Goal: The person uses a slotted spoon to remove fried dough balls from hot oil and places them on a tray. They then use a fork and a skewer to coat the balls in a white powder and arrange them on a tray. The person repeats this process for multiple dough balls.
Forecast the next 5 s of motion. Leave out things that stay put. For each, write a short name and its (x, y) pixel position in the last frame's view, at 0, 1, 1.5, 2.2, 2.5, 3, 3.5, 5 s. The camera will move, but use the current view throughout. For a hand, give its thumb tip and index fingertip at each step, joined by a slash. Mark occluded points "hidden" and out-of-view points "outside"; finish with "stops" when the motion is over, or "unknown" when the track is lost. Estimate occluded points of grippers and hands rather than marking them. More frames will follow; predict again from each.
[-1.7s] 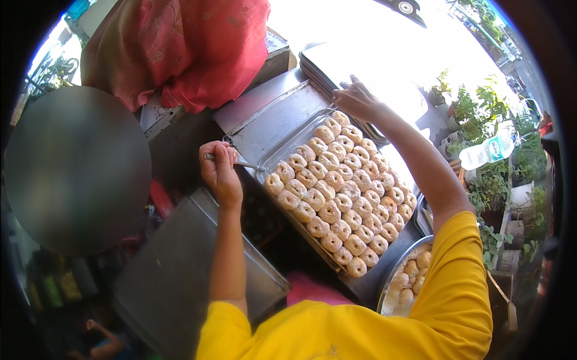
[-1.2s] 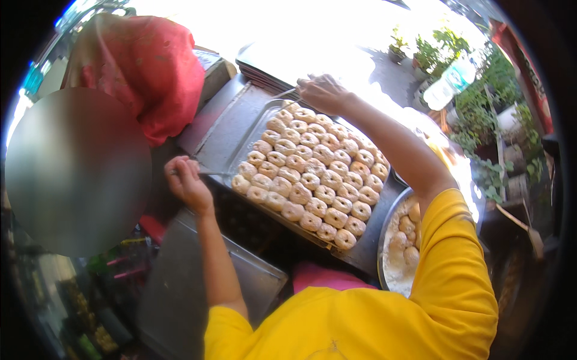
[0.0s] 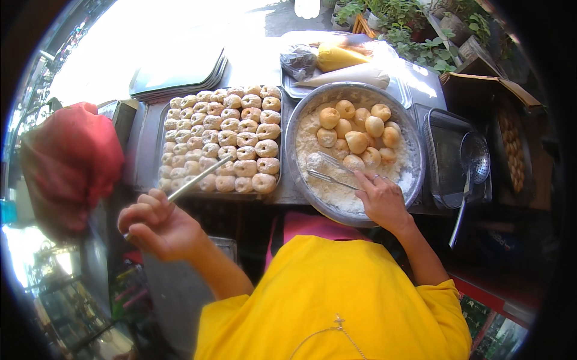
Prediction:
metal tongs: (337, 173) (338, 180) (346, 179) (173, 97) (178, 99) (245, 99) (341, 152) (341, 171)
metal skewer: (188, 186) (308, 153) (194, 127) (116, 184) (114, 195) (131, 185) (175, 163) (238, 147)
fried dough ball: (316, 162) (321, 170) (326, 172) (160, 105) (170, 107) stops
left hand: (129, 232)/(142, 214) (307, 142)/(316, 145) (158, 166)/(179, 147) (107, 196)/(112, 187) (105, 212)/(110, 202) (100, 220)/(108, 207) (120, 201)/(133, 186) (223, 190)/(238, 175)
right hand: (359, 194)/(359, 171) (361, 200)/(360, 181) (371, 196)/(367, 180) (187, 95)/(181, 90) (193, 87)/(193, 91) (283, 100)/(265, 85) (359, 173)/(357, 155) (368, 187)/(364, 171)

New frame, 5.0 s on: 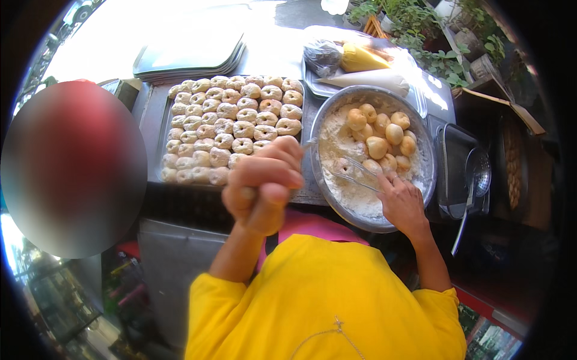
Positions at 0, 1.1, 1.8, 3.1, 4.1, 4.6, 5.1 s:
metal tongs: (360, 175) (176, 96) (352, 143) (356, 166) (259, 87) (182, 101) (219, 95)
metal skewer: (296, 151) (140, 244) (234, 166) (328, 157) (138, 196) (128, 232) (150, 222)
fried dough ball: (343, 167) (172, 104) stops
fried dough ball: hidden hidden hidden (338, 158) (223, 98) (170, 113) (166, 116)
left hand: (279, 202)/(290, 182) (128, 286)/(138, 272) (151, 222)/(178, 200) (321, 150)/(329, 151) (125, 220)/(139, 209) (122, 262)/(133, 251) (122, 274)/(134, 256)
right hand: (384, 194)/(382, 177) (188, 84)/(190, 86) (372, 170)/(369, 153) (385, 181)/(378, 165) (296, 92)/(282, 77) (199, 94)/(195, 94) (253, 95)/(241, 84)

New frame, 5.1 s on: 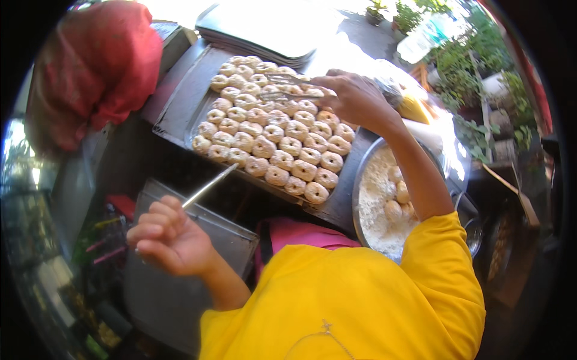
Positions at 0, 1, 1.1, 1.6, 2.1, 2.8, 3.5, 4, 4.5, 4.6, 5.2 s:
metal tongs: (293, 88) (395, 228) (393, 227) (394, 236) (401, 206) (233, 91) (395, 151) (390, 185) (389, 192) (401, 185) (382, 209)
metal skewer: (196, 196) (397, 206) (413, 214) (414, 222) (299, 153) (151, 209) (232, 177) (332, 188) (327, 196) (326, 196) (368, 195)
fried dough ball: hidden (391, 212) (388, 210) (390, 205) (392, 197) (213, 91) stops
left hand: (139, 250)/(160, 230) (362, 232)/(369, 218) (396, 226)/(397, 220) (422, 229)/(417, 228) (248, 188)/(271, 173) (131, 246)/(144, 229) (153, 218)/(180, 204) (258, 212)/(286, 201) (254, 228)/(283, 214) (252, 228)/(283, 214) (322, 206)/(340, 202)
right hand: (326, 105)/(318, 88) (400, 250)/(407, 236) (398, 248)/(405, 234) (396, 246)/(402, 233) (415, 230)/(418, 213) (250, 96)/(245, 86) (405, 178)/(409, 159) (405, 204)/(408, 192) (395, 215)/(402, 201) (403, 208)/(410, 196) (390, 231)/(400, 214)

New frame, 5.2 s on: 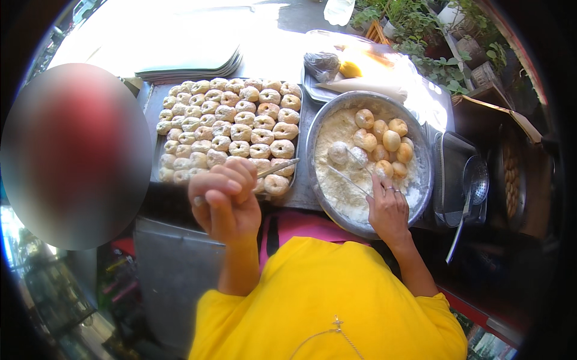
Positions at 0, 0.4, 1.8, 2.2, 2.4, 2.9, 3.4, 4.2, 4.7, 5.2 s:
metal tongs: (354, 178) (353, 155) (174, 126) (172, 131) (168, 130) (352, 191) (361, 166) (359, 180) (374, 195) (358, 177)
metal skewer: (261, 175) (332, 128) (129, 163) (140, 169) (126, 179) (164, 189) (218, 164) (337, 169) (375, 176) (256, 145)
fried dough ball: (339, 153) (342, 146) (161, 135) (165, 138) stops
fried dough ball: hidden hidden hidden hidden hidden (365, 151) (365, 151) (352, 175) stops
left hand: (204, 201)/(234, 191) (335, 120)/(342, 127) (118, 165)/(128, 161) (137, 161)/(149, 158) (121, 177)/(132, 171) (119, 239)/(136, 223) (154, 203)/(176, 193) (331, 164)/(338, 170) (387, 182)/(381, 184) (215, 180)/(240, 169)
right hand: (371, 199)/(376, 177) (369, 178)/(372, 159) (191, 127)/(183, 117) (188, 126)/(191, 125) (187, 125)/(192, 124) (377, 203)/(375, 183) (377, 189)/(381, 177) (376, 200)/(377, 181) (379, 202)/(379, 183) (393, 193)/(384, 176)

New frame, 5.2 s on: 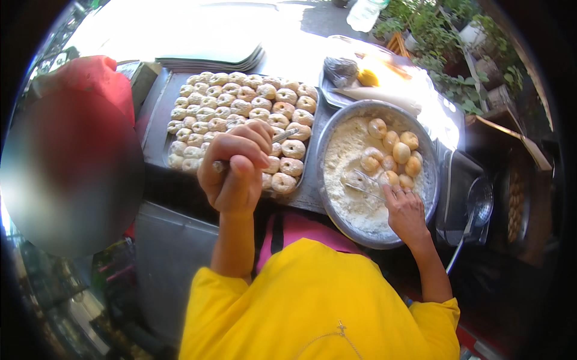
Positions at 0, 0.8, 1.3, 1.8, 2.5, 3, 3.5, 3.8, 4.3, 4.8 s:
metal tongs: (365, 185) (180, 130) (174, 134) (387, 167) (378, 191) (370, 179) (373, 179) (380, 182) (376, 168) (189, 128)
metal skewer: (270, 140) (136, 170) (143, 166) (165, 153) (194, 151) (264, 153) (363, 156) (377, 162) (150, 146) (133, 178)
fried dough ball: (358, 183) (166, 136) (169, 137) stops
fried dough ball: hidden hidden (368, 162) (368, 162) (368, 162) (361, 174) (364, 171) (362, 170) (359, 169) (154, 141)
left hand: (227, 170)/(252, 163) (121, 175)/(131, 171) (116, 178)/(129, 175) (115, 186)/(132, 174) (133, 181)/(154, 174) (204, 180)/(230, 175) (368, 149)/(370, 158) (391, 166)/(386, 169) (122, 167)/(146, 155) (117, 182)/(127, 179)
right hand: (398, 205)/(391, 187) (201, 134)/(193, 123) (195, 138)/(196, 135) (400, 194)/(406, 176) (403, 212)/(399, 198) (394, 198)/(392, 180) (395, 198)/(394, 182) (395, 196)/(392, 182) (401, 175)/(396, 166) (216, 130)/(204, 117)

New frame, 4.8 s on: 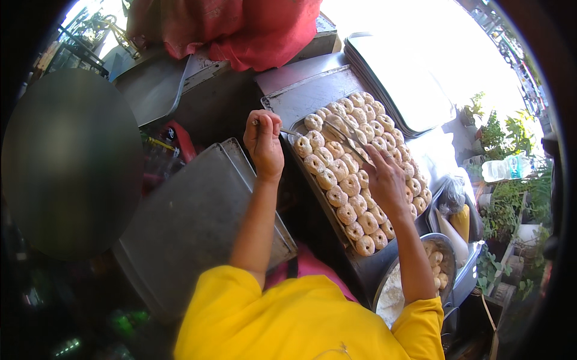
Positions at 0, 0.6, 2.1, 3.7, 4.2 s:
metal tongs: (349, 140) (317, 133) (394, 282) (405, 284) (414, 280)
metal skewer: (281, 130) (283, 137) (369, 203) (442, 300) (306, 162)
fried dough ball: (334, 128) (302, 128) stops
left hand: (262, 115)/(273, 123) (267, 128)/(277, 136) (333, 193)/(339, 198) (442, 310)/(438, 303) (271, 153)/(283, 157)
right hand: (368, 167)/(369, 148) (335, 148)/(334, 141) (397, 306)/(409, 294) (401, 303)/(410, 293) (416, 299)/(423, 287)

